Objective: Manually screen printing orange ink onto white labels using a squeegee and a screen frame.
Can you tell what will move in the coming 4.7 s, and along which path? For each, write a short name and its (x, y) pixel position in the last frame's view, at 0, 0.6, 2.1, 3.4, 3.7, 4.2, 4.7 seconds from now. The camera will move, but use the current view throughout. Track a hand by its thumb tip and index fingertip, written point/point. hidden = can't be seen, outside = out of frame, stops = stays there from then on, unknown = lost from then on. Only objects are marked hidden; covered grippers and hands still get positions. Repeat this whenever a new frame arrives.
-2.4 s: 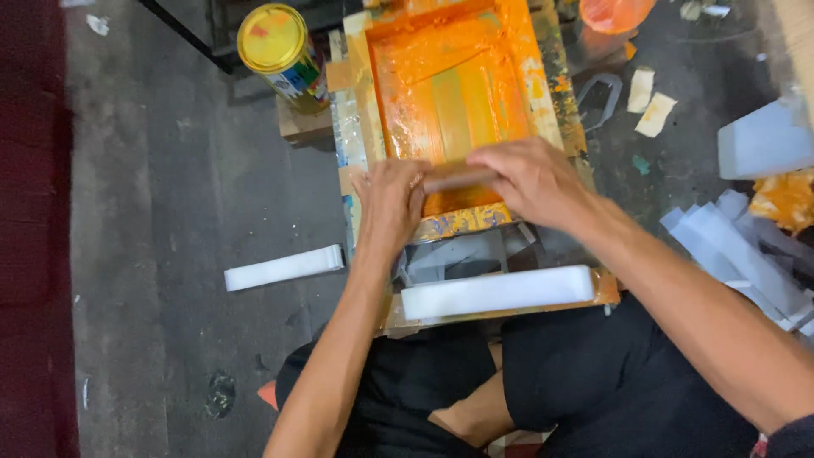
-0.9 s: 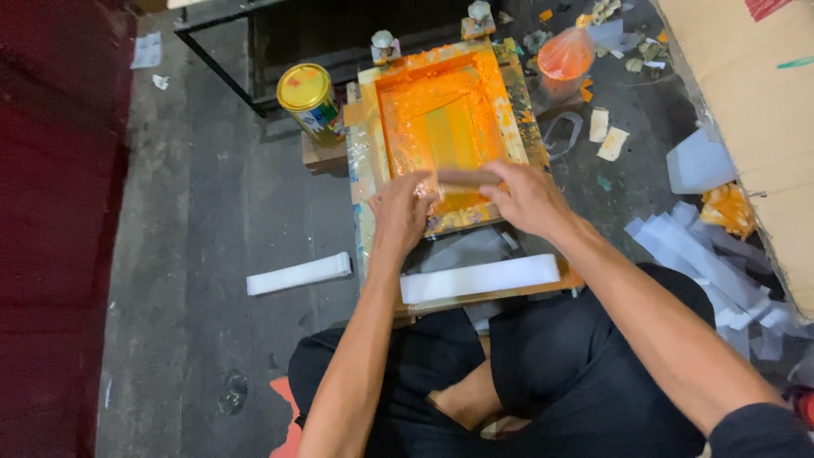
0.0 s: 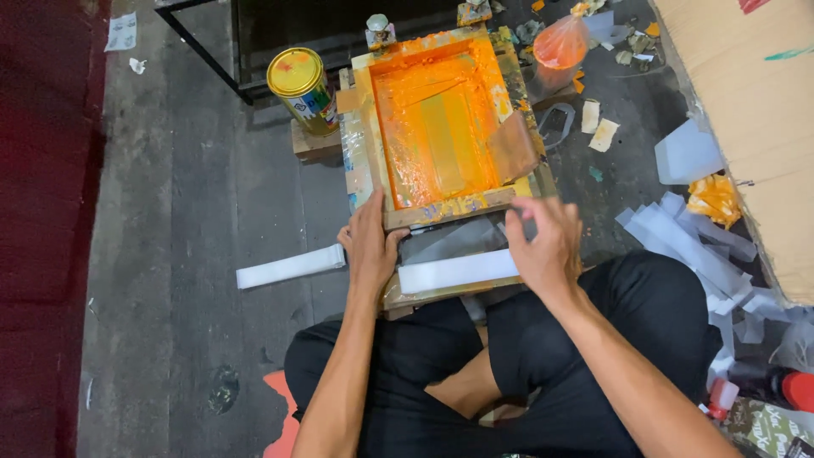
wooden screen frame with orange ink: (439, 127) (444, 89) (429, 122) stops
translucent white label strip: hidden (452, 192) (323, 227) (281, 258) stops
thick stack of white label strips: (468, 270) (468, 270) (468, 270) (450, 262) (464, 256) stops
left hand: (409, 226)/(379, 184) (390, 163)/(338, 125) (306, 234)/(295, 245) (412, 269)/(411, 247) (441, 284)/(439, 250) (441, 279)/(435, 246) (445, 274)/(430, 245)
right hand: (507, 212)/(511, 202) (464, 230)/(471, 229) (362, 218)/(347, 200) (442, 285)/(426, 242) (484, 278)/(471, 238) (480, 274)/(475, 243) (481, 252)/(481, 241)

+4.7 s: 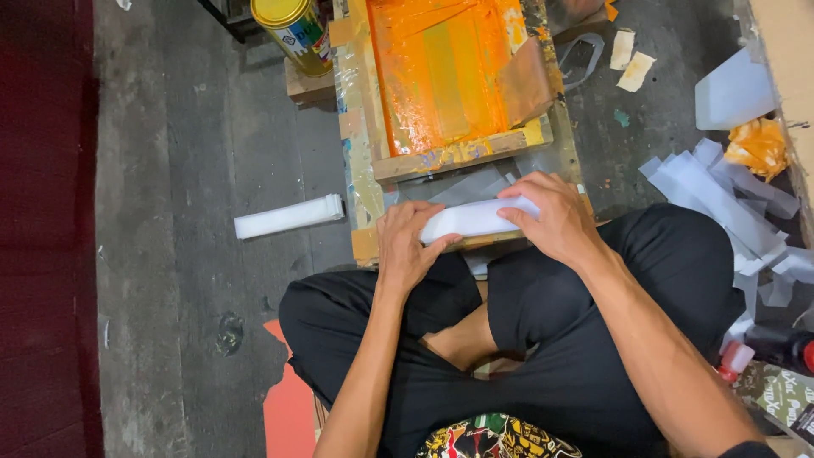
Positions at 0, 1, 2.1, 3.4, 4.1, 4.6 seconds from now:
wooden screen frame with orange ink: (448, 69) (448, 69) (448, 69) (438, 67) (449, 28) (443, 6)
translucent white label strip: hidden (492, 200) (489, 182) (445, 85) (490, 135) (454, 119)
left hand: (461, 235)/(445, 204) (455, 212)/(456, 209) (504, 200)/(499, 169) (394, 132)/(375, 110) (427, 109)/(346, 54) (409, 70)/(291, 39)
right hand: (500, 211)/(500, 198) (531, 196)/(528, 183) (531, 189)/(508, 185) (476, 125)/(475, 111) (517, 190)/(521, 158) (475, 196)/(472, 175)

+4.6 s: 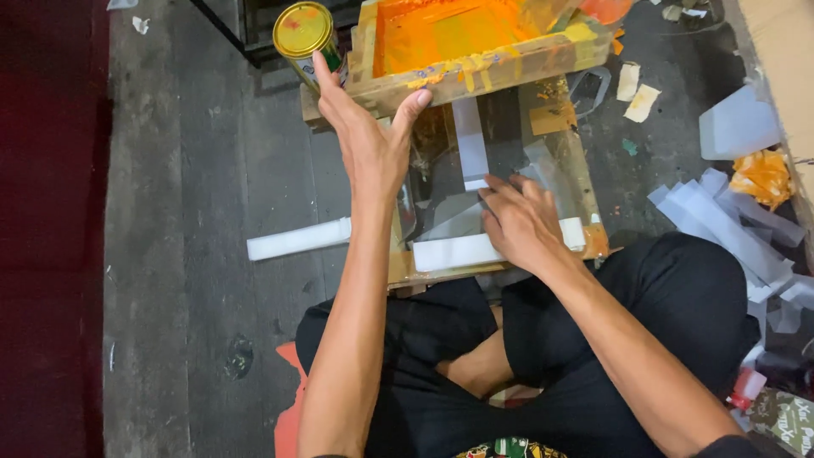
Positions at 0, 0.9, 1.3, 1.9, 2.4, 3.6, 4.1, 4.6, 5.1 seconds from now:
wooden squeegee: (547, 10) (547, 10) (547, 10) (547, 10) (472, 66) (477, 145) (469, 151) (445, 66) (437, 33)
wooden screen frame with orange ink: (468, 32) (465, 46) (473, 68) (461, 81) (459, 89) stops
translucent white label strip: (469, 140) (467, 147) (477, 167) hidden hidden hidden hidden hidden hidden
left hand: (430, 92)/(315, 58) (430, 102)/(319, 68) (430, 157)/(354, 109) (439, 191)/(384, 141) (432, 121)/(387, 75) (458, 168)/(442, 168) (452, 174)/(436, 177) (416, 99)/(429, 83) (410, 58)/(417, 41)
right hand: (488, 217)/(485, 195) (493, 219)/(483, 198) (507, 234)/(488, 217) (530, 178)/(522, 162) (489, 107)/(493, 94) (477, 165)/(484, 141) (483, 168)/(487, 154) (484, 88)/(470, 75) (478, 63)/(487, 60)

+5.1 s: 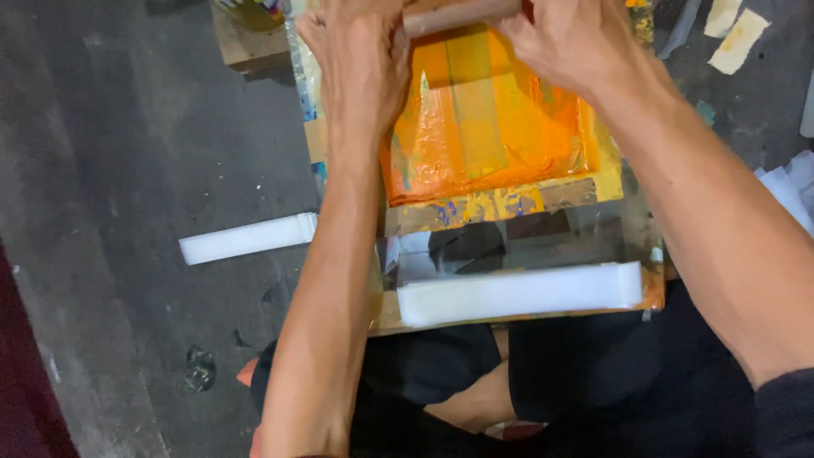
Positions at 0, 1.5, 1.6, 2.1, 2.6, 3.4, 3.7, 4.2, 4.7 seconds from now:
wooden squeegee: (458, 18) (556, 415) (558, 409) (508, 89) (491, 97) outside outside (540, 241) hidden
left hand: (399, 25)/outside (447, 212)/(457, 196) (446, 210)/(458, 195) (423, 93)/(438, 64) (413, 87)/(427, 59) (458, 241)/(459, 241) (459, 234)/(461, 236) (433, 141)/(446, 111) (416, 14)/(421, 7)
right hand: (509, 19)/(525, 12) (514, 213)/(517, 192) (514, 209)/(516, 188) (510, 73)/(504, 49) unknown

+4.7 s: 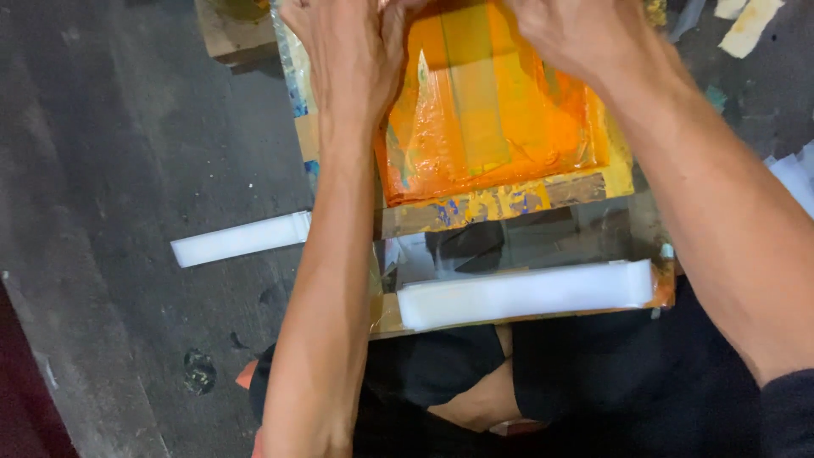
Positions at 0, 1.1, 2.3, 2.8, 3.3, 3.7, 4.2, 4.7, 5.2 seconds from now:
wooden squeegee: hidden (490, 217) hidden (486, 192) (492, 230) (492, 230) (473, 98) (475, 46) (503, 231)
left hand: outside (448, 228)/(450, 226) (409, 25)/(398, 0) (440, 210)/(446, 203) (456, 239)/(456, 235) (451, 237)/(459, 233) (421, 120)/(430, 94) (431, 81)/(439, 59) (453, 242)/(462, 231)
right hand: (506, 23)/(518, 17) (522, 230)/(529, 227) (508, 40)/(517, 22) (526, 198)/(518, 181) (521, 250)/(537, 245) (516, 242)/(526, 234) (516, 96)/(499, 70) (525, 56)/(538, 42) (542, 246)/(545, 238)

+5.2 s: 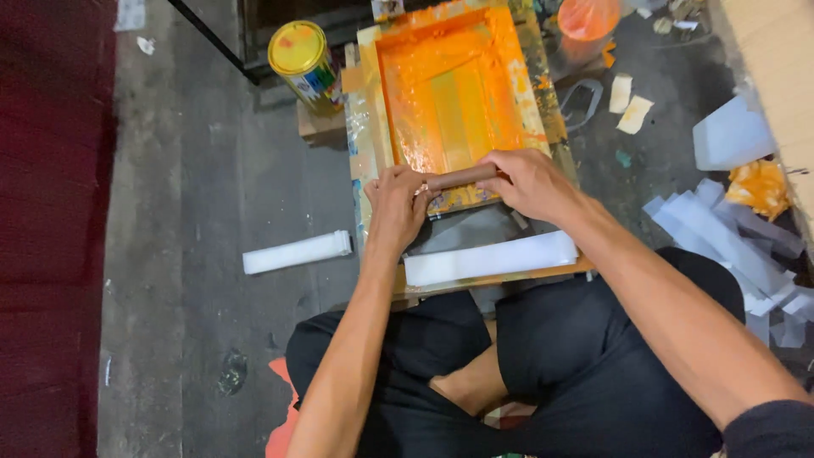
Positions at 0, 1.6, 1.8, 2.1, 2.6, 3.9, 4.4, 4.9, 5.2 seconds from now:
wooden squeegee: (460, 178) hidden (438, 79) (454, 152) (463, 179) hidden (457, 141) (466, 194) (468, 196)

